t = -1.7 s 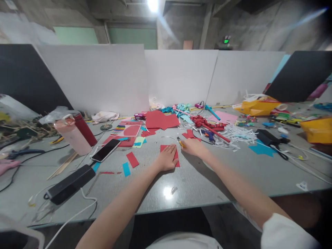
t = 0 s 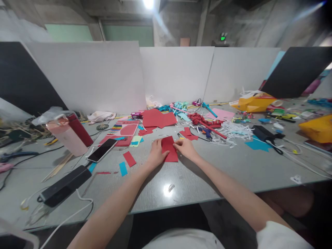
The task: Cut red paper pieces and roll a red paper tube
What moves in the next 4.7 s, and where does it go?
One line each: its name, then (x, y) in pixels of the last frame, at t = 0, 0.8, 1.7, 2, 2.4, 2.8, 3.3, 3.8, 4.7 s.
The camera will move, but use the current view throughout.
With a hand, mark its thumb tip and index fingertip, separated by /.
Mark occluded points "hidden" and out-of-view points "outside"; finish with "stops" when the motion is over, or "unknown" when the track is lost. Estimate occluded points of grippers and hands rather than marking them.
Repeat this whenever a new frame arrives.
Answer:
small red paper sheet: (169, 149) (175, 133) (174, 133) (173, 133) (167, 136) (166, 138) (164, 139) (164, 139) (169, 145)
left hand: (168, 151)/(164, 140) (163, 139)/(162, 142) (166, 140)/(166, 144) (165, 140)/(165, 142) (162, 138)/(163, 140) (162, 138)/(162, 141) (161, 138)/(160, 142) (163, 139)/(161, 141) (165, 146)/(167, 145)
right hand: (174, 145)/(174, 147) (182, 132)/(184, 138) (188, 130)/(187, 139) (186, 132)/(186, 140) (178, 140)/(174, 130) (175, 143)/(170, 132) (168, 150)/(161, 141) (167, 152)/(161, 140) (172, 142)/(172, 139)

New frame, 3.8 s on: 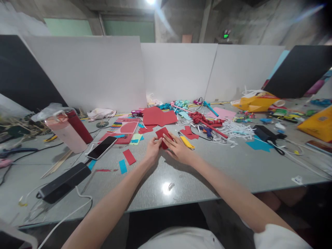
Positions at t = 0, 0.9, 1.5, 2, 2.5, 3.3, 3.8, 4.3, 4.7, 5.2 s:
small red paper sheet: (164, 137) (169, 144) (170, 144) (170, 143) (170, 144) (171, 146) (170, 146) (170, 144) (169, 139) (168, 136)
left hand: (163, 138)/(161, 139) (166, 144)/(167, 143) (167, 145)/(168, 145) (167, 148)/(169, 146) (166, 148)/(166, 146) (166, 149)/(164, 153) (165, 148)/(167, 150) unknown
right hand: (167, 151)/(162, 138) (173, 140)/(172, 138) (173, 140)/(174, 140) (172, 143)/(170, 140) (172, 142)/(171, 143) (176, 137)/(178, 147) (172, 142)/(175, 149) (170, 144)/(175, 152) (170, 145)/(173, 151) (170, 145)/(172, 149)

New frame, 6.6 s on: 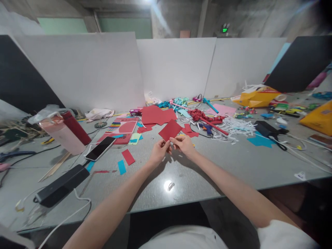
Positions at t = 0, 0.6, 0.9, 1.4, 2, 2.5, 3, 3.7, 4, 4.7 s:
small red paper sheet: (170, 131) (171, 133) (171, 135) (171, 136) (166, 138) (165, 143) (165, 143) (165, 144) stops
yellow utility knife: hidden hidden hidden hidden (183, 137) (184, 137) (182, 139) (179, 165) (178, 162) (176, 163)
left hand: (172, 140)/(169, 147) (175, 141)/(172, 148) (174, 144)/(171, 150) (170, 143)/(170, 150) (162, 139)/(161, 136) (157, 140)/(159, 140) (161, 148)/(169, 145) (162, 144)/(168, 140) (162, 144)/(168, 138) (166, 149)/(171, 149)
right hand: (170, 138)/(174, 147) (180, 130)/(181, 139) (180, 130)/(182, 140) (180, 131)/(182, 141) (180, 133)/(180, 137) (183, 140)/(187, 136) (183, 146)/(176, 136) (183, 175)/(173, 160) (181, 170)/(172, 158) (180, 169)/(173, 158)

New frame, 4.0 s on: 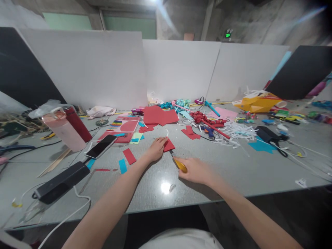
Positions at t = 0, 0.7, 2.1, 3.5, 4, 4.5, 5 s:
small red paper sheet: (167, 145) (166, 147) (166, 149) (167, 152) stops
yellow utility knife: (179, 164) (178, 164) (177, 166) (184, 173) (184, 169) stops
left hand: (164, 144)/(170, 139) (167, 150)/(172, 150) (171, 150)/(172, 143) (173, 156)/(176, 148) stops
right hand: (182, 171)/(173, 159) (182, 170)/(175, 159) (178, 170)/(175, 160) (186, 178)/(180, 167) (184, 172)/(180, 162) stops

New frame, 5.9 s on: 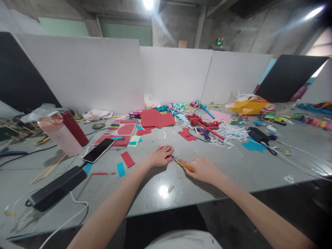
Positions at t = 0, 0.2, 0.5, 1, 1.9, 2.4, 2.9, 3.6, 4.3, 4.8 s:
yellow utility knife: (184, 165) (183, 166) (182, 163) (181, 161) (181, 158) (180, 155) (179, 154) stops
left hand: (172, 159)/(174, 150) (171, 155)/(174, 150) (171, 155)/(173, 148) (172, 155)/(172, 147) (172, 156)/(173, 147) (172, 156)/(171, 147) (172, 156)/(169, 146) (172, 156)/(170, 146) (172, 157)/(170, 146) (134, 136)/(128, 128)
right hand: (186, 167)/(179, 160) (185, 169)/(179, 161) (186, 167)/(179, 160) (182, 164)/(178, 159) (181, 160)/(177, 156) (179, 157)/(176, 153) stops

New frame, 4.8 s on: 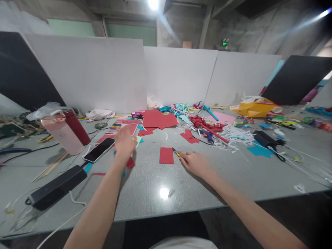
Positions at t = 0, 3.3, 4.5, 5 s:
left hand: (136, 136)/(129, 128) (103, 150)/(94, 155) unknown

